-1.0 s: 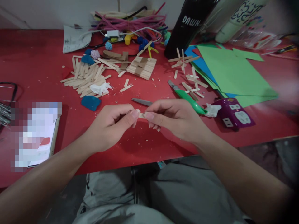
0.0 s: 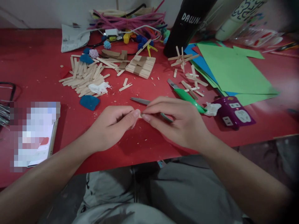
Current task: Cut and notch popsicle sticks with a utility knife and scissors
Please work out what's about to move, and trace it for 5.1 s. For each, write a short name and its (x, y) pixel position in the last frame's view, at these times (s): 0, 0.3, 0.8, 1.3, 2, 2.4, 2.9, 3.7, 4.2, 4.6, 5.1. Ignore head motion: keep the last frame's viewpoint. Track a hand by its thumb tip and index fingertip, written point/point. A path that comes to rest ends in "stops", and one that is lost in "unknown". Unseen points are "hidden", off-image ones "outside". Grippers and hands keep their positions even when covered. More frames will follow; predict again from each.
right hand: (145, 117)/(143, 122) (146, 118)/(146, 125) (166, 96)/(162, 92) (149, 120)/(146, 129) (157, 106)/(163, 118) (152, 119)/(148, 123) (144, 120)/(148, 126) (151, 107)/(149, 110) (150, 114)/(144, 118) (150, 117)/(146, 123) (145, 124)/(148, 129)

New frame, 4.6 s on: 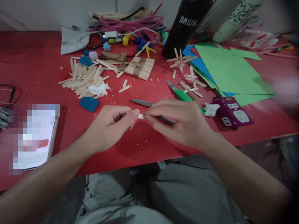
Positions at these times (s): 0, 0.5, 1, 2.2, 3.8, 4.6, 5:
notched wooden popsicle stick: (143, 116) (140, 122) (139, 123) (138, 122) (135, 110) (128, 123) (129, 123)
green utility knife: (185, 97) (185, 97) (185, 97) (185, 97) (185, 97) (188, 113) (173, 124)
left hand: (138, 112)/(125, 130) (139, 113)/(123, 129) (136, 115)/(122, 128) (139, 110)/(123, 127) (132, 110)/(130, 116) (129, 111)/(128, 114) (129, 113)/(129, 109)
right hand: (150, 118)/(146, 124) (144, 125)/(148, 130) (147, 120)/(148, 130) (143, 122)/(146, 132) (188, 93)/(192, 98) (182, 110)/(188, 111) (169, 123)/(175, 122)

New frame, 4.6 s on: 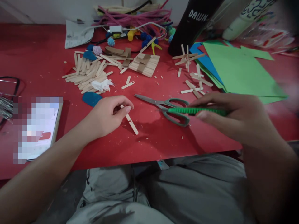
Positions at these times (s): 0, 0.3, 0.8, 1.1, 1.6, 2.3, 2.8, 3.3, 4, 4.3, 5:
notched wooden popsicle stick: (129, 120) (131, 120) (132, 119) (134, 120) (136, 118) stops
green utility knife: (194, 111) (178, 121) (179, 120) (192, 116) (189, 108) (185, 108) (187, 112) (189, 121) (183, 141) (186, 140) (186, 112)
left hand: (132, 108)/(130, 110) (131, 110)/(131, 106) (134, 110)/(130, 103) (133, 107)/(133, 102) (138, 128)/(138, 108) (142, 129)/(140, 109) (142, 130)/(142, 111) (142, 129)/(142, 113) (141, 126)/(139, 110) (140, 125)/(135, 108) (141, 129)/(138, 107)
right hand: (187, 108)/(193, 110) (173, 121)/(178, 120) (172, 122)/(180, 119) (188, 116)/(187, 110) (190, 107)/(183, 99) (158, 107)/(158, 106) (154, 107)/(153, 116) (148, 113)/(149, 119) (150, 123)/(147, 128) (150, 122)/(149, 126) (160, 102)/(158, 112)

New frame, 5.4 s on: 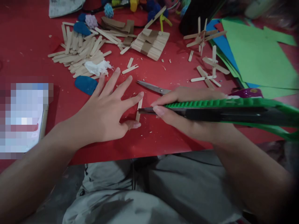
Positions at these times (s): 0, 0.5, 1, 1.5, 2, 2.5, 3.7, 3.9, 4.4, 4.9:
green utility knife: (220, 112) (220, 113) (220, 113) (220, 116) (220, 126) (213, 107) (215, 101) (215, 107) (214, 109) hidden
right hand: (155, 108)/(153, 110) (154, 111)/(152, 114) (154, 112)/(152, 115) (154, 116)/(151, 115) (156, 120)/(152, 120) (158, 118)/(154, 118) (158, 118)/(154, 118) (158, 118)/(154, 118) (158, 118)/(155, 119) unknown

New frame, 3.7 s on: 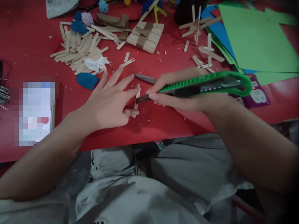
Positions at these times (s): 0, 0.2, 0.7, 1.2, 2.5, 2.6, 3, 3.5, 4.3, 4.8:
green utility knife: (199, 86) (199, 91) (199, 93) hidden (198, 91) (199, 91) (201, 92) (198, 91) (200, 110) (194, 115)

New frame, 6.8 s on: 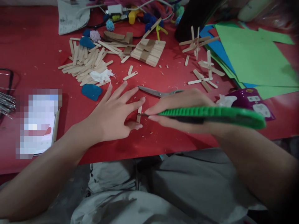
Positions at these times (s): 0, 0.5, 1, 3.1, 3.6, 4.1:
green utility knife: (206, 114) (206, 115) (203, 104) (204, 121) (200, 107) (201, 111)

